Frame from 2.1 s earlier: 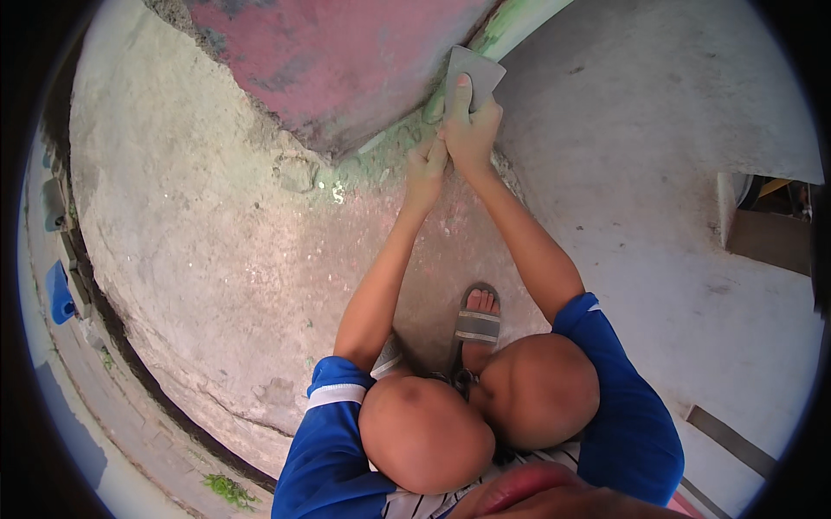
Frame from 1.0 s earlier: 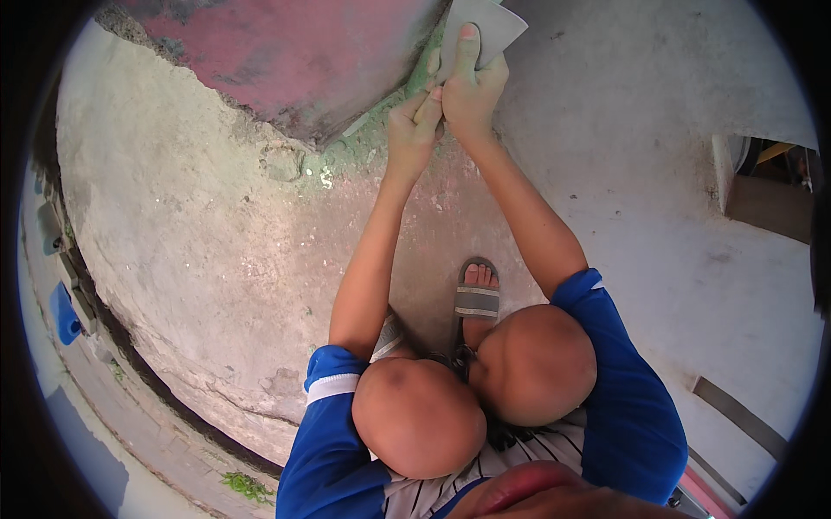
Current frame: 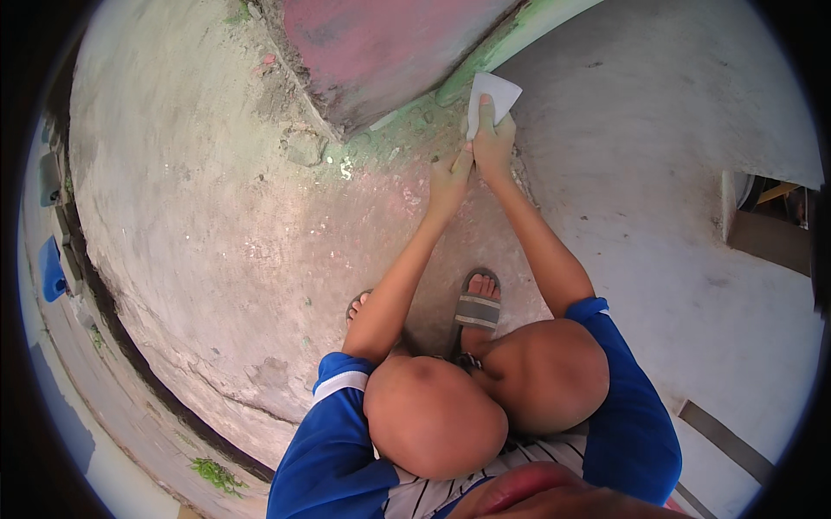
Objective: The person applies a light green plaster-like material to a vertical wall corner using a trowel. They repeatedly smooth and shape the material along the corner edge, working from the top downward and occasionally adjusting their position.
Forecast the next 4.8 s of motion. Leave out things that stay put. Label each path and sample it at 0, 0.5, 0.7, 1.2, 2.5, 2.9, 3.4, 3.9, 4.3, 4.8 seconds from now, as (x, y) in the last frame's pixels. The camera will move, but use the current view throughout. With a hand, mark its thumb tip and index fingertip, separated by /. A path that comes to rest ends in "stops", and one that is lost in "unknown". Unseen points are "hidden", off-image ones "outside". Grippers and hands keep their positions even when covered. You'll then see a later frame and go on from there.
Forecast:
metal putty knife with wooden handle: (484, 114) (473, 119) (477, 109) (480, 112) (469, 104) (472, 105) (494, 65) (476, 87) (485, 90) (493, 72)
left hand: (470, 142)/(474, 161) (460, 147)/(467, 161) (466, 139)/(471, 162) (465, 138)/(470, 167) (450, 127)/(462, 144) (451, 121)/(468, 129) (457, 106)/(469, 106) (442, 113)/(466, 128) (452, 112)/(476, 130) (459, 100)/(478, 119)
right hand: (489, 91)/(473, 103) (475, 100)/(461, 112) (484, 93)/(468, 105) (482, 96)/(467, 107) (470, 86)/(453, 103) (476, 81)/(460, 100) (499, 55)/(478, 72) (480, 69)/(460, 87) (490, 70)/(470, 86) (497, 60)/(479, 71)

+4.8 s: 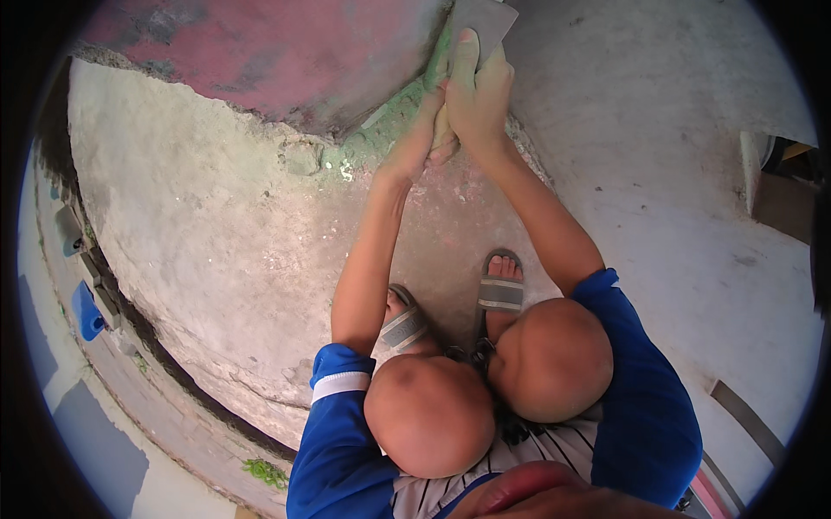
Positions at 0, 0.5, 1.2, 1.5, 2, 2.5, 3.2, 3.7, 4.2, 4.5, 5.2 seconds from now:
metal putty knife with wooden handle: (470, 52) (481, 26) (471, 22) (488, 45) outside (492, 54) (483, 65) (478, 61) (464, 80) (459, 80) (461, 42)
left hand: (441, 88)/(466, 103) (440, 65)/(471, 81) (429, 53)/(439, 103) (448, 67)/(447, 126) (492, 23)/(513, 88) (490, 121)/(473, 105) (239, 119)/(123, 84) (287, 121)/(133, 70) (256, 127)/(137, 71) (261, 122)/(136, 66) (254, 132)/(135, 74)
right hand: (468, 39)/(454, 54) (473, 13)/(456, 29) (459, 8)/(463, 10) (488, 32)/(467, 35) outside (488, 70)/(493, 32) (465, 76)/(469, 39) (459, 69)/(471, 35) (446, 91)/(455, 59) (438, 91)/(452, 57) (442, 61)/(462, 24)

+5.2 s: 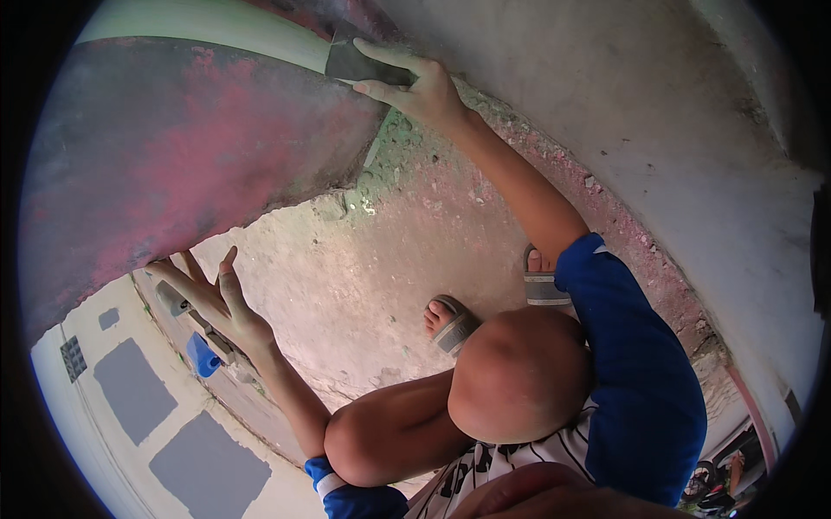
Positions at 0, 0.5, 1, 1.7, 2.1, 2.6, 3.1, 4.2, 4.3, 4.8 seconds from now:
metal putty knife with wooden handle: (379, 70) (399, 83) (416, 101) (404, 76) (400, 71) (392, 60) (350, 26) (346, 28) outside outside
right hand: (372, 97)/(369, 54) (384, 104)/(384, 64) (391, 114)/(393, 78) (381, 94)/(373, 56) (375, 90)/(368, 49) (361, 77)/(351, 33) (331, 56)/(321, 11) (298, 57)/(290, 0) (236, 42)/outside (237, 49)/outside

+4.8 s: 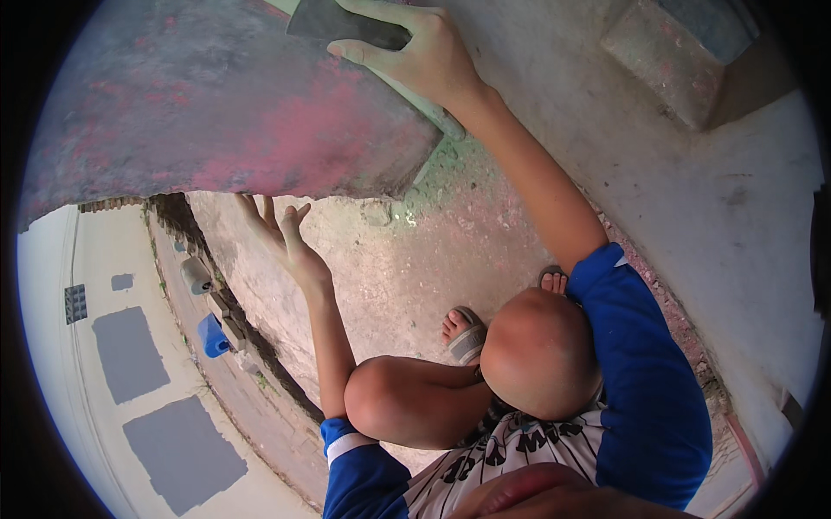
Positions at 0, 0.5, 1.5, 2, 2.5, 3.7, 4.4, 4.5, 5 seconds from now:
metal putty knife with wooden handle: (364, 29) (394, 68) (437, 84) (375, 35) outside outside outside outside hidden
left hand: (286, 207)/(238, 190) (287, 208)/(237, 189) (266, 215)/(234, 194) (217, 225)/(207, 200) (144, 201)/(147, 173) (141, 194)/(153, 166) (135, 190)/(146, 159) (136, 191)/(146, 161) (141, 187)/(152, 155)
right hand: (355, 65)/(359, 16) (382, 92)/(389, 49) (415, 97)/(409, 61) (360, 59)/(355, 9) (330, 31)/outside outside outside unknown

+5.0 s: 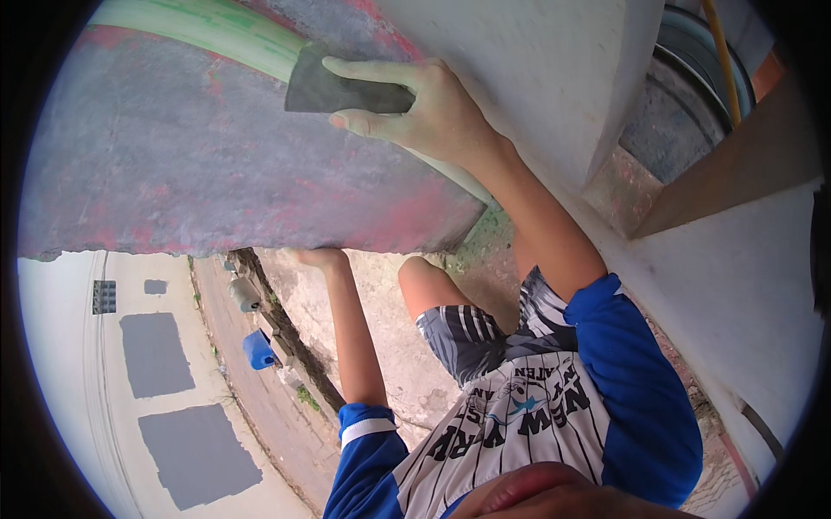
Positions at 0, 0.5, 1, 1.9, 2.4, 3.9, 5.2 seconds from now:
metal putty knife with wooden handle: (366, 91) (519, 236) (487, 212) (395, 109) (375, 91) (314, 29) (486, 234)
left hand: (283, 233)/(284, 209) (394, 278)/(392, 268) (453, 193)/(454, 192) (320, 83)/(341, 102) (296, 70)/(310, 81) (212, 23)/(234, 30) (337, 181)/(346, 181)
right hand: (355, 129)/(348, 74) (521, 246)/(526, 223) (508, 242)/(502, 205) (454, 136)/(427, 107) (442, 117)/(406, 95) (380, 46)/(350, 26) (492, 240)/(486, 233)

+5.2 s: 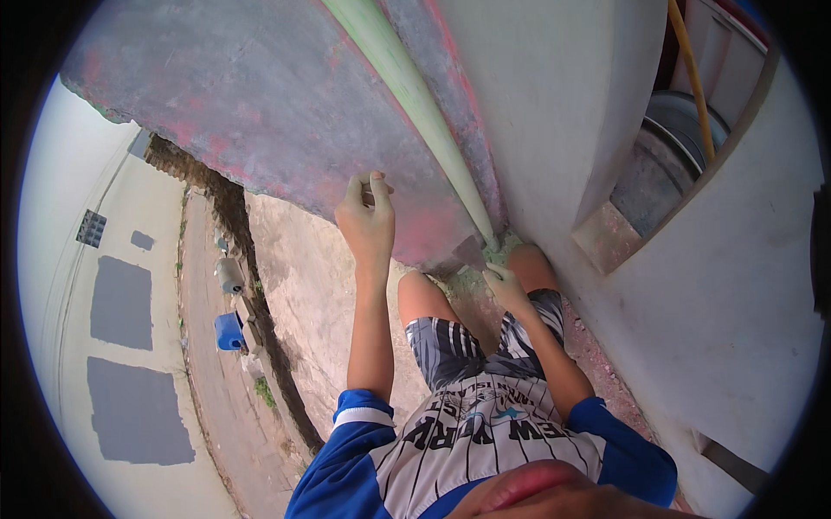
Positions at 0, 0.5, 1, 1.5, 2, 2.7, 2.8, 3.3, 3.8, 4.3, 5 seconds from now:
metal putty knife with wooden handle: (479, 262) (483, 250) (453, 163) (441, 143) (440, 133) (421, 104) (413, 89) (396, 51) (372, 4) (403, 40) outside
left hand: (380, 176)/(385, 179) (440, 235)/(446, 228) (456, 154)/(477, 158) (434, 127)/(467, 136) (442, 117)/(462, 130) (427, 86)/(439, 96) (423, 75)/(434, 86) (415, 45)/(426, 51) (402, 60)/(326, 16) (341, 22)/outside outside
right hand: (483, 267)/(479, 263) (499, 276)/(495, 262) (476, 191)/(472, 169) (469, 173)/(459, 153) (480, 164)/(470, 150) (470, 136)/(455, 124) (463, 124)/(448, 112) (440, 69)/(417, 57) (421, 31)/(397, 13) (446, 70)/(421, 47) (422, 26)/(387, 5)

